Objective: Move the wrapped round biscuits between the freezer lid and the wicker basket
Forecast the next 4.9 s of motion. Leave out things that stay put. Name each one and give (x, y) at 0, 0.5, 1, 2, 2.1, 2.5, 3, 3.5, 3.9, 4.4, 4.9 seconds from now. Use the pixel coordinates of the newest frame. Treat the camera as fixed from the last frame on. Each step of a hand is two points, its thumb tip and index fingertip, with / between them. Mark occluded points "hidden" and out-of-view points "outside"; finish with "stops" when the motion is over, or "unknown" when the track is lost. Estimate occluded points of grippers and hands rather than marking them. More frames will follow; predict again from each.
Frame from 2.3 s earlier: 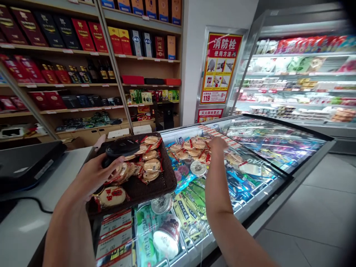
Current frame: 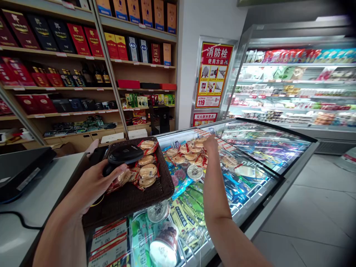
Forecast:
black barcode scanner: (123, 156) (109, 159) (118, 160) (124, 148) (125, 148) (117, 147) (109, 152) (116, 155) (128, 155) (135, 155) (104, 152)
wrapped round biscuit: (148, 171) (148, 171) (149, 161) (153, 138) (152, 138) (194, 137) hidden hidden hidden hidden hidden
wrapped round biscuit: (147, 181) (147, 181) (147, 181) (147, 181) (147, 181) (147, 181) (147, 181) (145, 181) (161, 159) (166, 152) hidden
left hand: (127, 168)/(119, 175) (118, 166)/(109, 174) (123, 168)/(118, 169) (129, 158)/(123, 166) (130, 159)/(123, 167) (122, 157)/(114, 169) (116, 161)/(107, 171) (122, 163)/(113, 173) (132, 164)/(124, 172) (140, 164)/(128, 174) (110, 161)/(102, 171)
right hand: (204, 143)/(206, 136) (165, 151)/(168, 150) unknown

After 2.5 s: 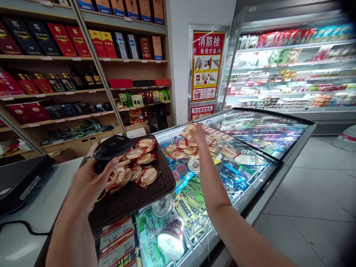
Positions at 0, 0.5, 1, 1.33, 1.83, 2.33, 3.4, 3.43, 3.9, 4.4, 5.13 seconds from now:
black barcode scanner: (113, 148) (105, 154) (113, 156) (124, 155) (131, 155) (100, 154) (122, 151) (123, 151) (115, 150) (101, 152) (107, 152)
wrapped round biscuit: (148, 177) (148, 177) (146, 179) (159, 156) (163, 149) hidden hidden hidden hidden hidden hidden
wrapped round biscuit: (145, 159) (145, 159) (145, 159) (145, 159) (145, 159) (145, 159) (154, 139) (153, 139) (177, 153) hidden hidden
left hand: (118, 158)/(112, 170) (113, 163)/(106, 173) (119, 164)/(112, 174) (129, 164)/(122, 172) (137, 163)/(127, 174) (107, 163)/(101, 173) (127, 158)/(123, 170) (128, 158)/(124, 169) (122, 159)/(117, 170) (107, 159)/(103, 171) (112, 161)/(109, 172)
right hand: (190, 132)/(195, 127) (170, 140)/(174, 140) (147, 179)/(146, 162) (161, 150)/(161, 143) (167, 143)/(167, 135) (169, 149)/(170, 149) (167, 135)/(165, 139) (167, 135)/(164, 140) (186, 148)/(183, 149) (154, 164)/(154, 163) (139, 177)/(139, 180)

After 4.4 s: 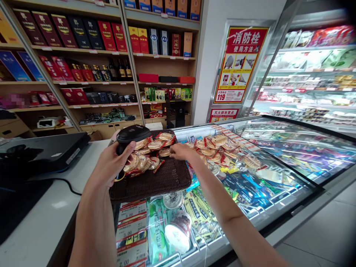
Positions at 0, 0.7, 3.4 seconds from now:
black barcode scanner: (132, 135) (138, 136) (92, 190)
left hand: (137, 142)/(131, 152) (141, 145)/(136, 154) (98, 202)/(91, 210)
right hand: (172, 157)/(171, 155) (156, 166)/(155, 168) (144, 166)/(146, 166)

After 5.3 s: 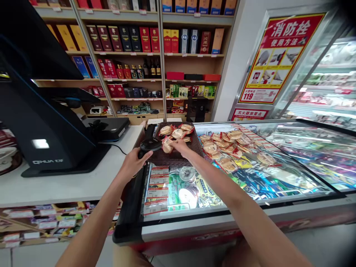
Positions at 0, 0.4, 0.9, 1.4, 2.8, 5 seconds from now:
black barcode scanner: (150, 145) (184, 142) (205, 142) (205, 142) (166, 139) (154, 149)
wrapped round biscuit: (168, 146) (205, 141) (220, 144) (227, 148) hidden hidden
wrapped round biscuit: (178, 133) (178, 133) (178, 133) (178, 133) (185, 137) hidden
left hand: (153, 152)/(146, 158) (187, 150)/(179, 153) (208, 149)/(198, 151) (208, 150)/(197, 152) (171, 144)/(163, 148) (157, 153)/(149, 161)
right hand: (168, 144)/(171, 145) (208, 134)/(208, 137) (223, 137)/(222, 136) (230, 143)/(230, 142) (188, 131)/(188, 134) unknown

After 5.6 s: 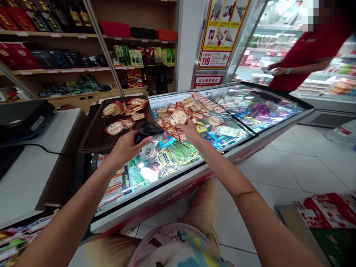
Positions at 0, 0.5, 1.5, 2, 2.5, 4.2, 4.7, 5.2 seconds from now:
black barcode scanner: (149, 131) (180, 125) (88, 134) (59, 151) (122, 136) (68, 155) (73, 156) (146, 141)
wrapped round biscuit: (178, 118) (196, 126) (185, 122) hidden hidden hidden hidden hidden
wrapped round biscuit: (115, 128) (115, 128) (115, 128) (113, 131) (156, 134) hidden hidden hidden
wrapped round biscuit: (127, 124) (127, 124) (127, 124) (127, 124) (127, 124) (123, 127) (121, 128) (161, 129)
left hand: (152, 137)/(141, 144) (184, 131)/(171, 137) (93, 141)/(89, 152) (63, 158)/(59, 171) (130, 144)/(121, 155) (69, 164)/(64, 178) (75, 165)/(69, 178) (149, 151)/(133, 158)
right hand: (174, 124)/(178, 120) (191, 133)/(194, 130) (177, 121)/(181, 116) (112, 127)/(116, 128) (158, 129)/(162, 130) (117, 122)/(123, 120) (119, 122)/(123, 121) (164, 122)/(168, 124)

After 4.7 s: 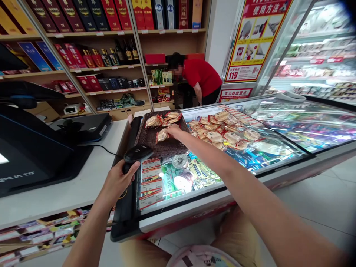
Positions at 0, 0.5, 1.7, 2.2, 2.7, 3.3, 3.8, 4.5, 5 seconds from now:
black barcode scanner: (137, 154) (196, 147) (148, 153) (155, 151) (202, 159) (211, 161) (209, 161) (179, 157) (148, 164)
wrapped round biscuit: (163, 135) (208, 138) hidden hidden hidden hidden hidden hidden hidden
wrapped round biscuit: (174, 127) (174, 127) (172, 127) (174, 136) (218, 162) (223, 163) (223, 163) (219, 164) (219, 164)
left hand: (140, 162)/(132, 172) (201, 157)/(184, 162) (150, 162)/(140, 169) (156, 160)/(147, 170) (204, 166)/(190, 174) (215, 168)/(200, 175) (212, 170)/(197, 174) (182, 165)/(174, 169) (148, 173)/(138, 181)
right hand: (166, 130)/(167, 129) (205, 132)/(208, 134) (175, 129)/(172, 125) (185, 135)/(180, 135) (227, 170)/(219, 166) (229, 175)/(223, 169) (232, 174)/(224, 168) (221, 145)/(214, 140) (168, 117)/(175, 110)

